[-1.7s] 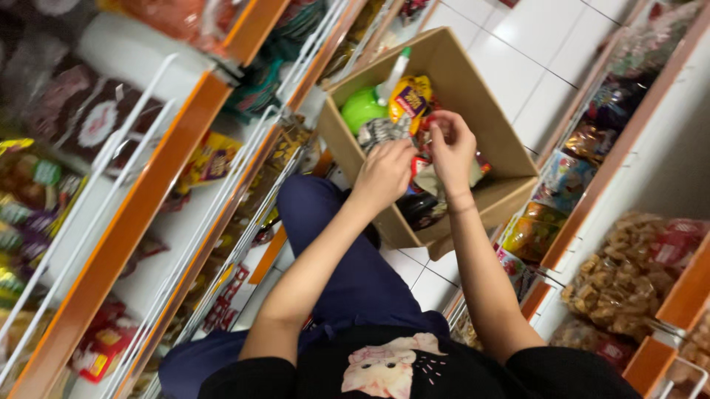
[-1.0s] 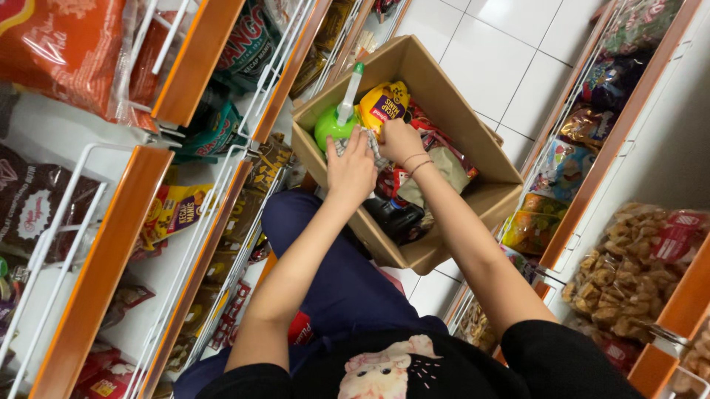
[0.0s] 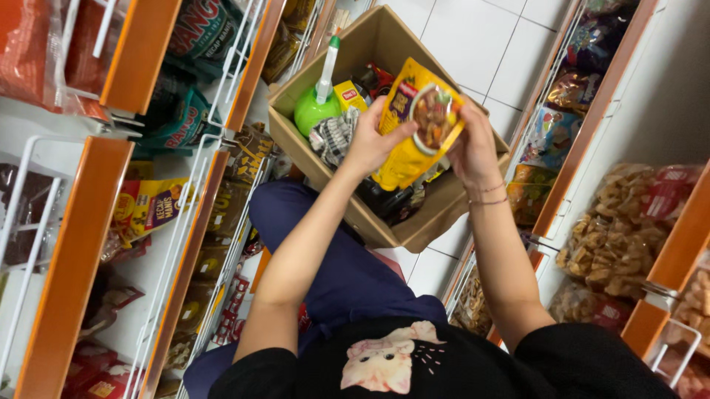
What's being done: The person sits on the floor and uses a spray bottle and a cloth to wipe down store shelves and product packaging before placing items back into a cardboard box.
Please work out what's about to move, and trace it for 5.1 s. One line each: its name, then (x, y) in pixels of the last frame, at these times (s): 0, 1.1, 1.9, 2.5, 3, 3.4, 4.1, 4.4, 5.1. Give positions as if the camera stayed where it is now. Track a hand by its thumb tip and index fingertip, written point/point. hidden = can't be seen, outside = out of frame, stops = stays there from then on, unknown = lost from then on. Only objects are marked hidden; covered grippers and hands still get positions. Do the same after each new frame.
yellow Kecap Manis sauce pouch: (415, 125) (432, 159) (286, 218) (287, 175) (253, 227) (298, 202) (320, 228) (377, 174) (480, 165)
beige cloth: hidden (376, 144) (131, 233) (186, 293) (163, 361) (166, 394) (178, 283) (328, 256) (409, 137)
left hand: (419, 125)/(412, 102) (382, 198)/(374, 147) (236, 231)/(203, 201) (237, 275)/(214, 244) (259, 288)/(226, 270) (274, 329)/(264, 299) (289, 236)/(279, 200) (348, 265)/(363, 241) (408, 142)/(410, 112)
right hand: (464, 112)/(447, 104) (457, 156)/(429, 138) (301, 199)/(268, 189) (351, 161)/(301, 137) (297, 219)/(276, 162) (319, 189)/(285, 180) (328, 209)/(296, 194) (423, 166)/(382, 152) (538, 164)/(505, 137)

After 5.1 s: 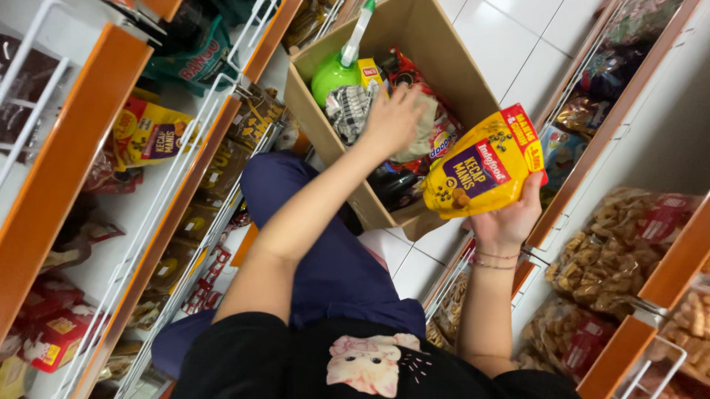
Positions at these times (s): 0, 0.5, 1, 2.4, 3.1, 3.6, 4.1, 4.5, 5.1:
yellow Kecap Manis sauce pouch: (486, 164) (457, 149) (423, 136) (383, 135) (394, 140) (381, 129) (460, 118) (533, 140) (510, 151)
checkered cloth: (349, 111) (379, 96) (370, 168) (311, 218) (328, 196) (342, 205) (401, 175) (375, 113) (369, 119)
black barcode scanner: (395, 183) (395, 183) (395, 183) (395, 183) (395, 183) (395, 183) (395, 183) (395, 183) (410, 196)
left hand: (414, 135)/(421, 103) (371, 108)/(386, 91) (423, 194)/(390, 109) (345, 210)/(338, 170) (351, 217)/(366, 163) (393, 218)/(394, 167) (404, 200)/(444, 187) (403, 152)/(426, 137) (402, 180)/(401, 177)
right hand: (543, 172)/(516, 140) (510, 147)/(478, 121) (431, 146)/(392, 130) (399, 150)/(414, 96) (429, 148)/(393, 124) (407, 157)/(378, 140) (499, 133)/(462, 104) (598, 152)/(574, 115) (564, 160)/(542, 129)

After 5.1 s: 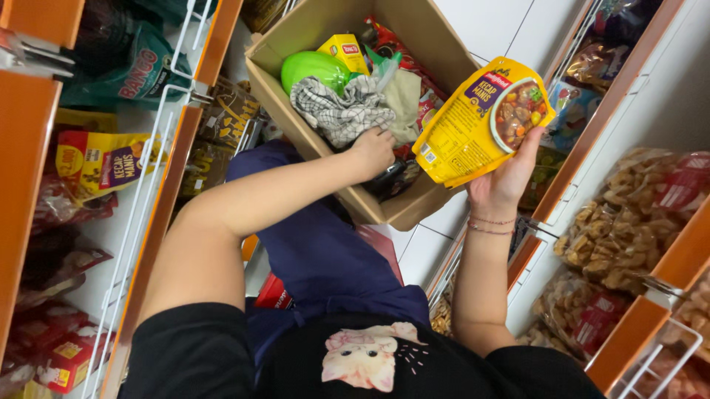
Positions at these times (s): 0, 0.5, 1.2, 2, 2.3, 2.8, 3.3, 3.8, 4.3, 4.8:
yellow Kecap Manis sauce pouch: (486, 122) (497, 112) (392, 84) (403, 79) (403, 70) (412, 71) (500, 98) (470, 110) (270, 180) (174, 249)
black barcode scanner: (390, 177) (389, 94) (306, 132) (328, 199) (338, 208) (334, 199) (393, 169) (376, 160) stops
left hand: (382, 161)/(381, 157) (379, 115)/(388, 102) (352, 164)/(341, 161) (345, 237)/(334, 204) (353, 246)/(342, 217) (349, 233)/(335, 207) (398, 147)/(398, 144) (376, 127)/(378, 118) (312, 191)/(266, 158) (176, 261)/(116, 244)
right hand: (543, 128)/(519, 95) (564, 128)/(537, 89) (440, 61)/(391, 55) (401, 118)/(381, 94) (398, 113)/(379, 86) (400, 111)/(395, 73) (458, 134)/(483, 101) (433, 138)/(456, 111) (329, 211)/(300, 145) (187, 224)/(172, 209)

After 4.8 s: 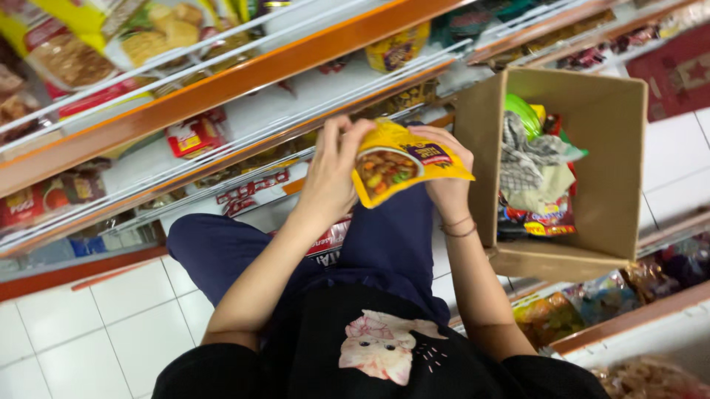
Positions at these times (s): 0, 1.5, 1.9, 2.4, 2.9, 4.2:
yellow Kecap Manis sauce pouch: (408, 162) (331, 59) (341, 60) (324, 71) stops
open cardboard box: (551, 172) (551, 172) (551, 172) (551, 172) (535, 168) (517, 187)
left hand: (372, 168)/(369, 124) (291, 73)/(284, 68) (316, 86)/(283, 64) (473, 114)/(475, 96) (524, 75)/(526, 68) (485, 138)/(494, 114)
right hand: (411, 153)/(414, 135) (352, 45)/(354, 45) (349, 43)/(358, 44) (561, 192)/(559, 222) (529, 241)/(519, 259) (574, 253)/(566, 267)

